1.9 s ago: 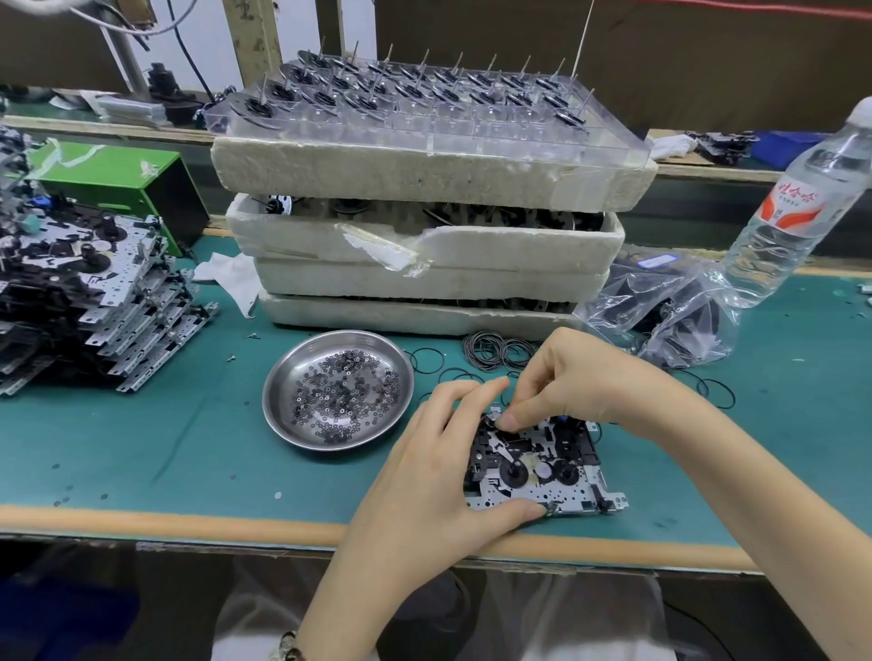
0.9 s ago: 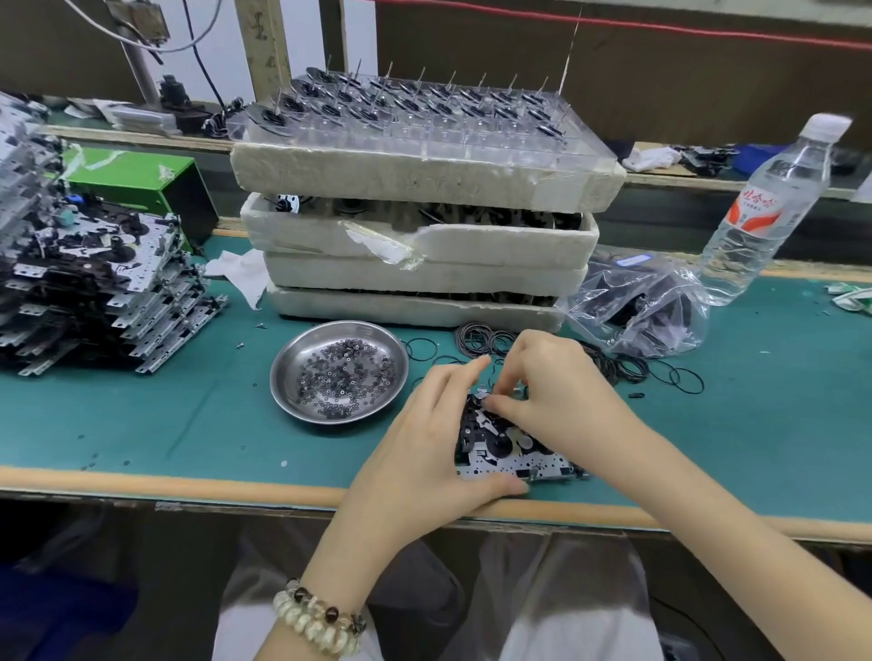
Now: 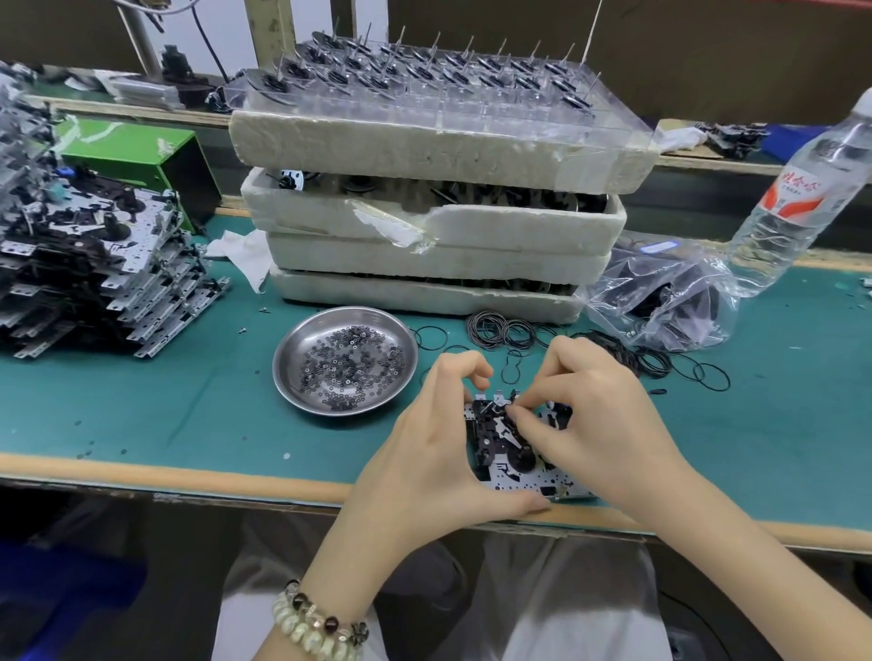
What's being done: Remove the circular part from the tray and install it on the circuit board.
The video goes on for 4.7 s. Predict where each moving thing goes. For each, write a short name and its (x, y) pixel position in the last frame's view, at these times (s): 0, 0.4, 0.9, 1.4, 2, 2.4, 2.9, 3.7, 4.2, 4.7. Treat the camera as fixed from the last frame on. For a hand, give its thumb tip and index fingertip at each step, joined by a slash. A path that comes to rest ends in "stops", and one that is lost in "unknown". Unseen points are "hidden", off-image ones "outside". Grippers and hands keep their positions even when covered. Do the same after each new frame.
metal cassette mechanism board: (518, 450) (544, 456) (593, 456) (663, 417) (813, 389) (870, 323) stops
thin black rubber belt: hidden hidden hidden hidden (582, 402) (582, 402) (553, 390) (488, 389) stops
left hand: (545, 508)/(496, 382) (537, 500)/(510, 378) (482, 429)/(486, 358) (483, 429)/(484, 361) (494, 431)/(492, 367) (498, 426)/(494, 365) (420, 405)/(424, 376) (184, 298)/(186, 275) (92, 135)/(26, 68) (13, 149)/outside
right hand: (512, 413)/(521, 418) (518, 414)/(525, 404) (532, 511)/(520, 365) (583, 481)/(591, 347) (775, 412)/(820, 368) (610, 425)/(607, 411) (577, 405)/(576, 410) (503, 405)/(501, 412) (501, 400)/(501, 404) (503, 398)/(498, 401)

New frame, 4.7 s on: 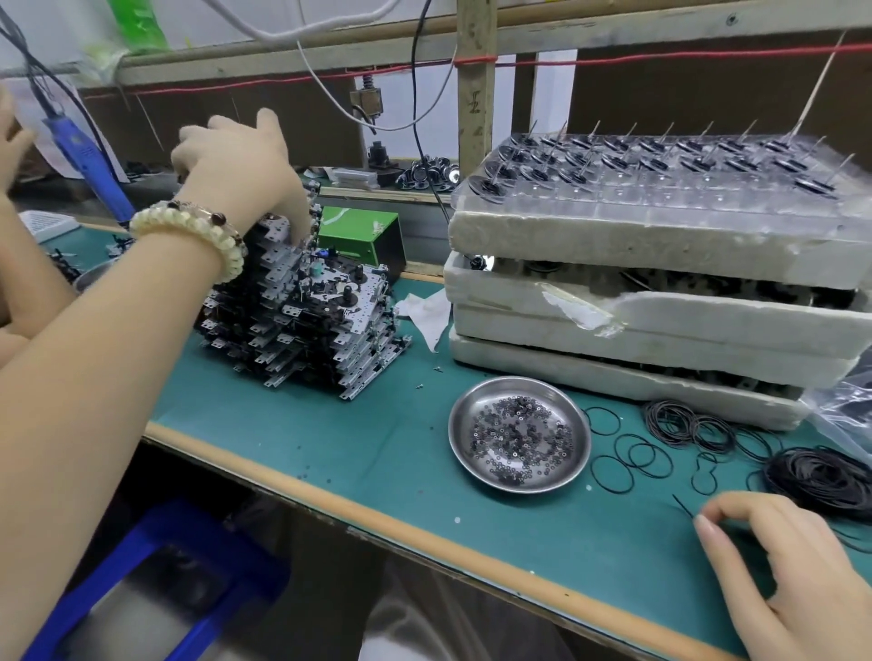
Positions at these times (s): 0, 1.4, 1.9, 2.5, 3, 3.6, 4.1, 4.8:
metal cassette mechanism board: (279, 204) (790, 483) (665, 511) (711, 523) stops
round metal flywheel with shaft: (486, 189) (486, 189) (486, 189) (486, 189) (486, 189) (490, 185) (524, 167) (730, 512)
thin black rubber belt: (684, 507) outside (803, 503) (855, 498) (823, 500) (817, 505) (807, 511) (817, 538)
left hand: (301, 242)/(253, 127) outside/(804, 377) (761, 600)/(643, 383) (793, 604)/(683, 407) (482, 174)/(470, 170) (468, 168)/(469, 168) (519, 144)/(512, 123) (715, 489)/(689, 456)
right hand: (712, 522)/(697, 520) outside (828, 513)/(794, 511) outside/(861, 506) (862, 519)/(854, 509) (863, 521)/(852, 502) (861, 523)/(839, 511) (854, 538)/(840, 553)

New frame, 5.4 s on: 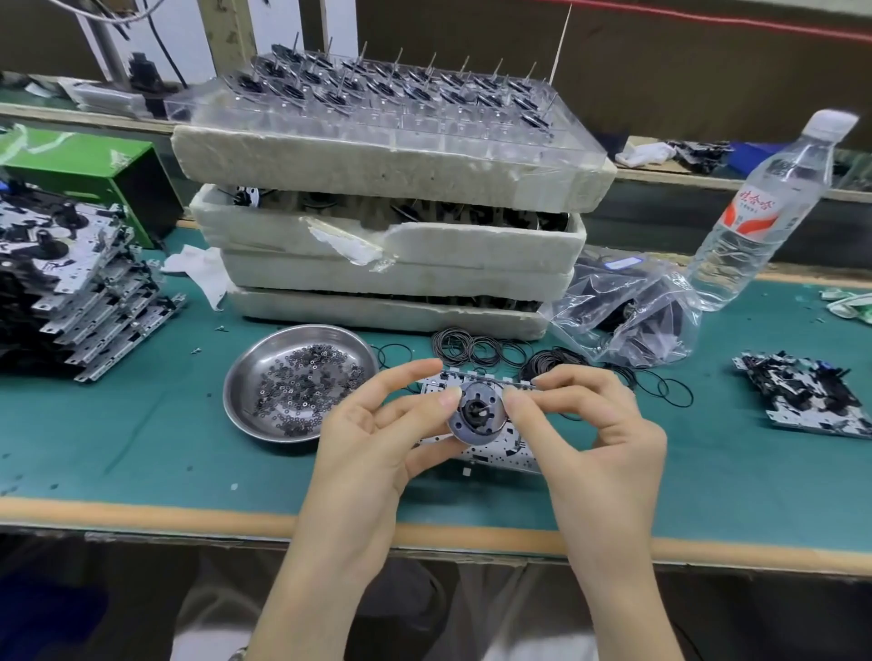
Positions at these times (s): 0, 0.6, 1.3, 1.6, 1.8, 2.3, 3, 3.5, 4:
round metal flywheel with shaft: (477, 412) (499, 408) (511, 389) (515, 382) (518, 378) (518, 386) (507, 398) stops
thin black rubber belt: (499, 409) (540, 404) (546, 374) (545, 371) (548, 380) (538, 392) (487, 421) hidden hidden
left hand: (453, 401)/(443, 363) (479, 392)/(493, 370) (485, 359)/(494, 369) (482, 351)/(489, 363) (502, 372)/(497, 369) (494, 380)/(513, 383) (470, 374)/(512, 394) (459, 365)/(512, 382) (464, 369)/(527, 381)
right hand: (502, 395)/(513, 408) (569, 388)/(532, 390) (525, 381)/(576, 379) (524, 376)/(571, 377) (525, 389)/(574, 390) (520, 404)/(573, 414) (477, 434)/(502, 446) (471, 433)/(473, 445) (568, 439)/(577, 497)

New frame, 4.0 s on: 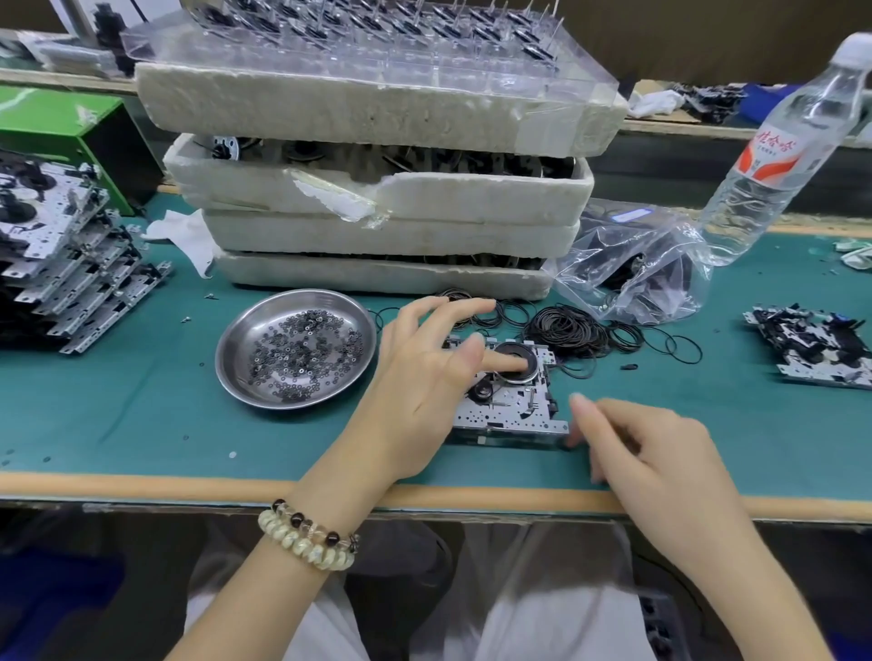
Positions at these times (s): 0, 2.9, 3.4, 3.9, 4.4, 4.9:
metal cassette mechanism board: (504, 393) (502, 408) (498, 406) (494, 405) (480, 410) (483, 408)
left hand: (466, 327)/(533, 338) (471, 346)/(473, 325) unknown

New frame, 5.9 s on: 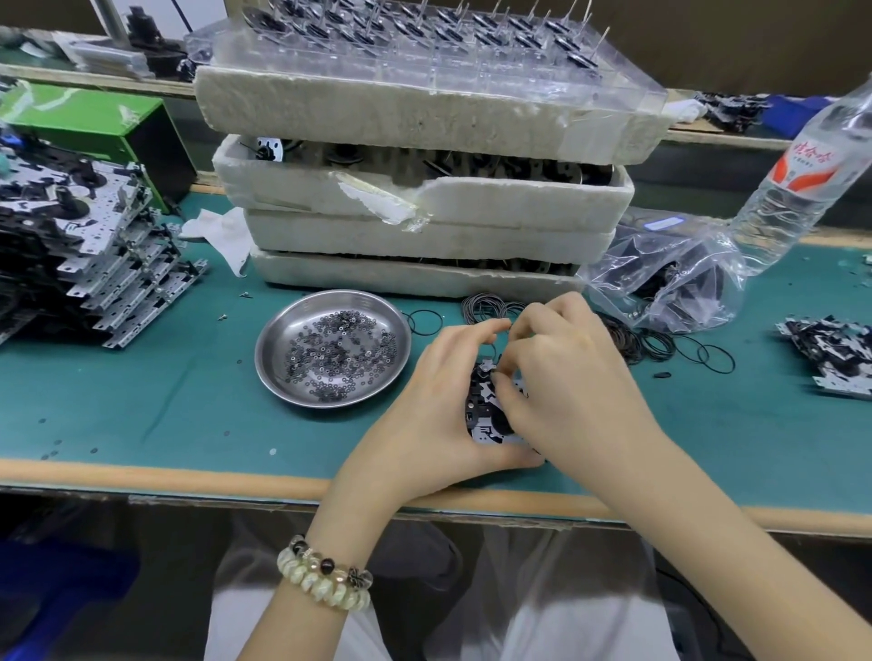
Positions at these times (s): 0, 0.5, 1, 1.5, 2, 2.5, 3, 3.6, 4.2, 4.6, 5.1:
metal cassette mechanism board: (497, 406) (511, 420) (526, 432) (551, 427) (864, 311) outside outside stops
thin black rubber belt: hidden hidden hidden hidden (437, 370) (437, 370) (437, 370) (437, 370) (437, 370) (413, 376) (420, 371)
left hand: (538, 457)/(515, 325) (542, 469)/(520, 305) (544, 468)/(536, 324) (488, 385)/(496, 299) (488, 374)/(508, 300) (498, 375)/(514, 310) (511, 373)/(515, 319) (371, 356)/(367, 347) (131, 232)/(127, 227) outside outside
right hand: (503, 358)/(498, 352) (510, 372)/(509, 377) (499, 375)/(512, 376) (524, 478)/(498, 338) (709, 371)/(741, 250) (837, 373)/(847, 273) (706, 355)/(704, 357) (696, 353)/(706, 368) (466, 399)/(466, 398) (420, 401)/(420, 401) (423, 390)/(423, 392)

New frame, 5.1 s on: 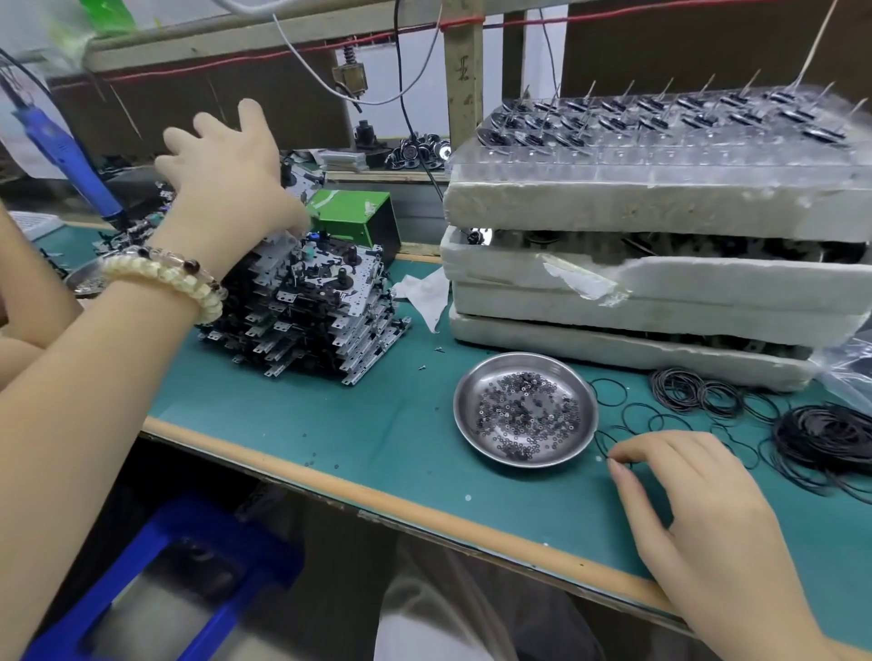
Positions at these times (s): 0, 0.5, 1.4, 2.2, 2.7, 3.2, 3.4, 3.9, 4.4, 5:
metal cassette mechanism board: (289, 184) (310, 178) (270, 118) (807, 416) (815, 521) (811, 538) (764, 523) stops
thin black rubber belt: (606, 444) (610, 444) (618, 443) outside outside outside outside (859, 493) (856, 494) (850, 493)
left hand: (303, 230)/(246, 138) (323, 219)/(280, 122) (306, 165)/(226, 69) (717, 413)/(776, 410) (769, 546)/(821, 537) (810, 595)/(838, 576) (761, 306)/(748, 287) (450, 92)/(435, 100) (475, 119)/(462, 127) (485, 107)/(486, 118)
right hand: (624, 469)/(618, 469) (629, 468)/(622, 470) (633, 464)/(627, 466) outside outside outside outside outside outside outside

